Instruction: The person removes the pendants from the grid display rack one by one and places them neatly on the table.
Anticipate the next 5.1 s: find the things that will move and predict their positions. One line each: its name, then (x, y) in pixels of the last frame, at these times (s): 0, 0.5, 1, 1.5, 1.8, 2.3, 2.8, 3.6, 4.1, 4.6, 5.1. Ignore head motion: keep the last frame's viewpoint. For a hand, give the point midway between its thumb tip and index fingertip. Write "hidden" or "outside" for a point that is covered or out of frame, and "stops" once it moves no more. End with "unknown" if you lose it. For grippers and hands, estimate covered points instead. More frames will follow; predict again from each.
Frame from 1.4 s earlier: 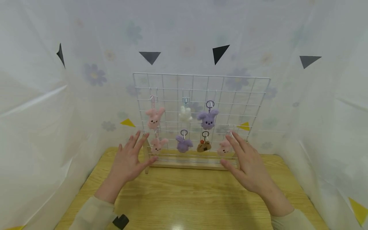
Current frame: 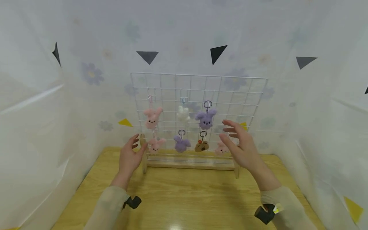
right hand: (223, 128) (221, 123) (220, 121) (218, 113) (216, 110) (215, 108) (211, 107) (212, 105) (213, 105) stops

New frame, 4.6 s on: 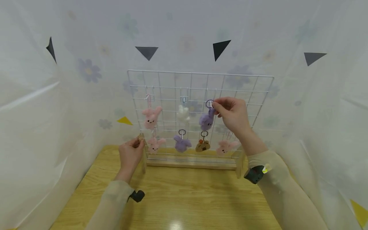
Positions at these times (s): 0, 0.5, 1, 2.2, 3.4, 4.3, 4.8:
purple plush bunny keychain: (206, 121) (209, 122) (209, 125) (213, 152) (214, 170) (216, 183) (220, 189)
right hand: (214, 104) (216, 104) (217, 107) (222, 136) (222, 159) (224, 171) (228, 178)

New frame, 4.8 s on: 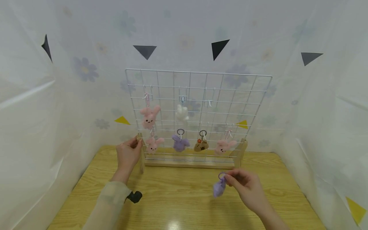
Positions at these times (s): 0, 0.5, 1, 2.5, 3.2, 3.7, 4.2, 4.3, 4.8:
purple plush bunny keychain: (219, 188) (222, 194) (222, 199) (222, 192) (221, 189) stops
right hand: (227, 177) (230, 184) (231, 188) (230, 180) (227, 176) (224, 174) (222, 172) stops

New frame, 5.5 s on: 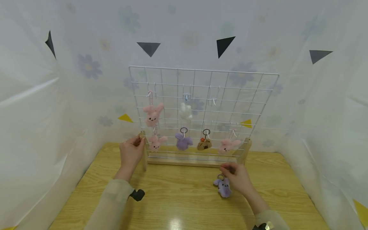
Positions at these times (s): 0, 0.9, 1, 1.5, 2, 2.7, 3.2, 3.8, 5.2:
right hand: (222, 168) (211, 157) (209, 154) (201, 135) (197, 121) (190, 105) (187, 101) (185, 101) (188, 103)

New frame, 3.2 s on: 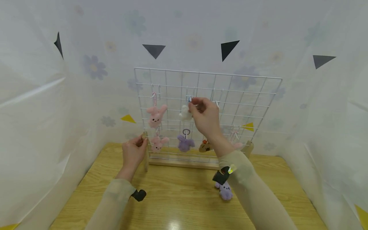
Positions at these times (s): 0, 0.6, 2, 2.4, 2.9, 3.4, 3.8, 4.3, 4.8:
white plush keychain: (185, 113) (184, 114) (186, 118) (188, 121) (191, 128) (195, 139) (196, 147) (198, 159) (201, 167)
right hand: (191, 103) (189, 102) (191, 105) (193, 107) (196, 116) (199, 127) (201, 137) (204, 150) (206, 158)

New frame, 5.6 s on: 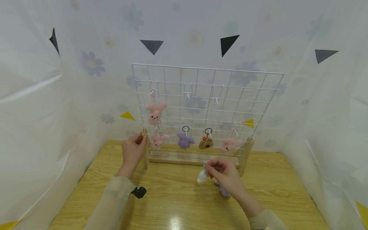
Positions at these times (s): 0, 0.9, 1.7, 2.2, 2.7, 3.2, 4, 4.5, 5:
white plush keychain: (202, 176) (207, 189) (207, 192) (206, 189) (206, 187) (205, 186) stops
right hand: (208, 168) (212, 182) (211, 184) (209, 179) (208, 176) (207, 174) (207, 171) (205, 167) (199, 163)

